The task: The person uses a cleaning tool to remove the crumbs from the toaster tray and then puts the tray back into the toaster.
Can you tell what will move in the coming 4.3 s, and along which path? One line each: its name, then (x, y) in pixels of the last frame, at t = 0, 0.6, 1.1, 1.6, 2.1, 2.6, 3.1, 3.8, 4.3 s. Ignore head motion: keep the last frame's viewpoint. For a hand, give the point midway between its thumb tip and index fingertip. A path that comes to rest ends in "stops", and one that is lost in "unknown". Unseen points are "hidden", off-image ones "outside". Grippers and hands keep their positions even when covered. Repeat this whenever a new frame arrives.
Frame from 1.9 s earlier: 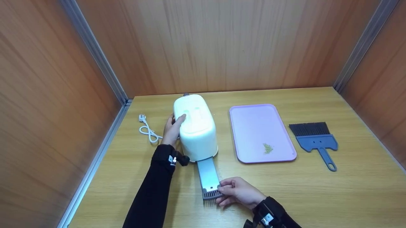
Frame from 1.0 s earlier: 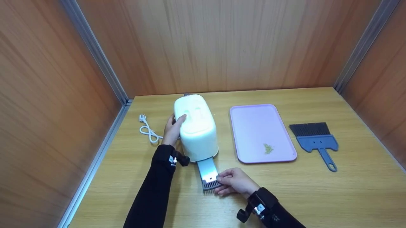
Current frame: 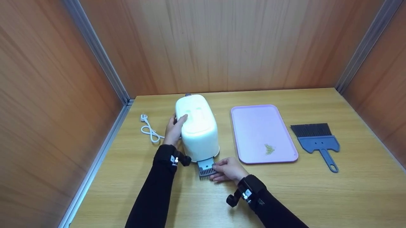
right hand: (210, 168) (208, 163) (209, 161) (209, 161) (209, 160) (209, 159) (215, 152) (211, 148) (211, 148)

